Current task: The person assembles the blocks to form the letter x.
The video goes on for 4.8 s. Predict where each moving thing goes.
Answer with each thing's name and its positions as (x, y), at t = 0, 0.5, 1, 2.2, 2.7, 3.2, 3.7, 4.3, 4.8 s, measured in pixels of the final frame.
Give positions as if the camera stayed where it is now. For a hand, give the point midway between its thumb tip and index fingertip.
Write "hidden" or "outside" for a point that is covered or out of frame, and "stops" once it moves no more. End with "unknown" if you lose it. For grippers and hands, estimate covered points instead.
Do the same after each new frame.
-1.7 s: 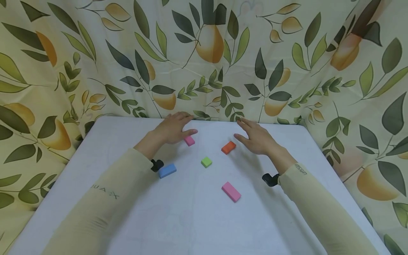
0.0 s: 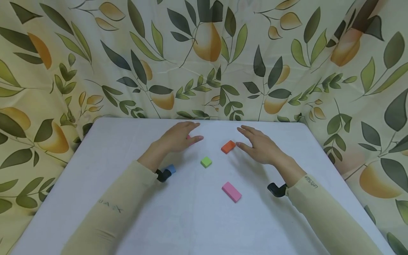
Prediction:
left hand: (208, 131) (210, 133) (212, 136) (214, 143) (215, 148) (215, 155) (214, 159) stops
right hand: (244, 136) (245, 139) (245, 144) (243, 159) (240, 168) (239, 177) (237, 185) (236, 190) (236, 190)

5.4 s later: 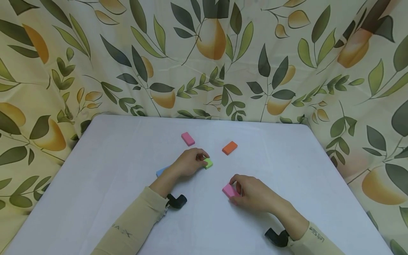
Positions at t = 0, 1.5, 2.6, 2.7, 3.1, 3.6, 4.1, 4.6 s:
pink rectangular block: (231, 192) (229, 189) (228, 188) (228, 188) (228, 187) (227, 186) stops

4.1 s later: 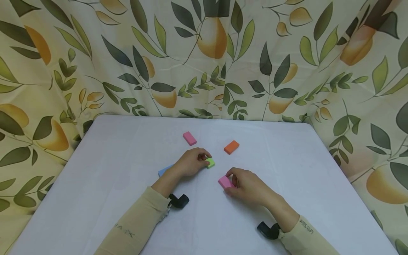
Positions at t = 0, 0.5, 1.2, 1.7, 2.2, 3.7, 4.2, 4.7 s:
pink rectangular block: (227, 184) (226, 184) (225, 183) (225, 182) (225, 181) (222, 179) stops
right hand: (233, 184) (233, 183) (232, 182) (231, 181) (231, 180) (228, 177) stops

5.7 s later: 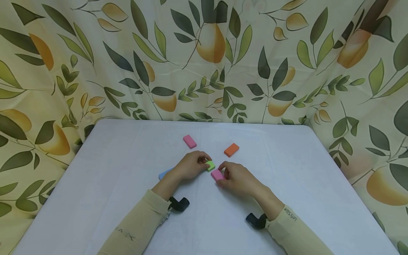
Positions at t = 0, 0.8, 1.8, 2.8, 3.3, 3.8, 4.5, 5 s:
right hand: (225, 176) (224, 176) (223, 174) (223, 174) (223, 173) (223, 173) (224, 170) (225, 167)

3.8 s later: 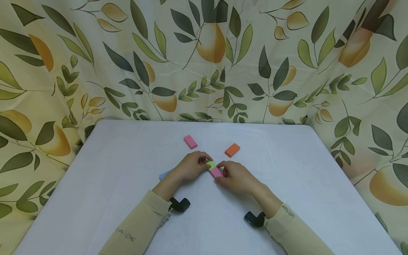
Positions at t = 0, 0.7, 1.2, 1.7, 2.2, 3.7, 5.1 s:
right hand: (223, 174) (225, 171) (225, 168) (228, 162) (233, 155) (241, 148) (240, 148)

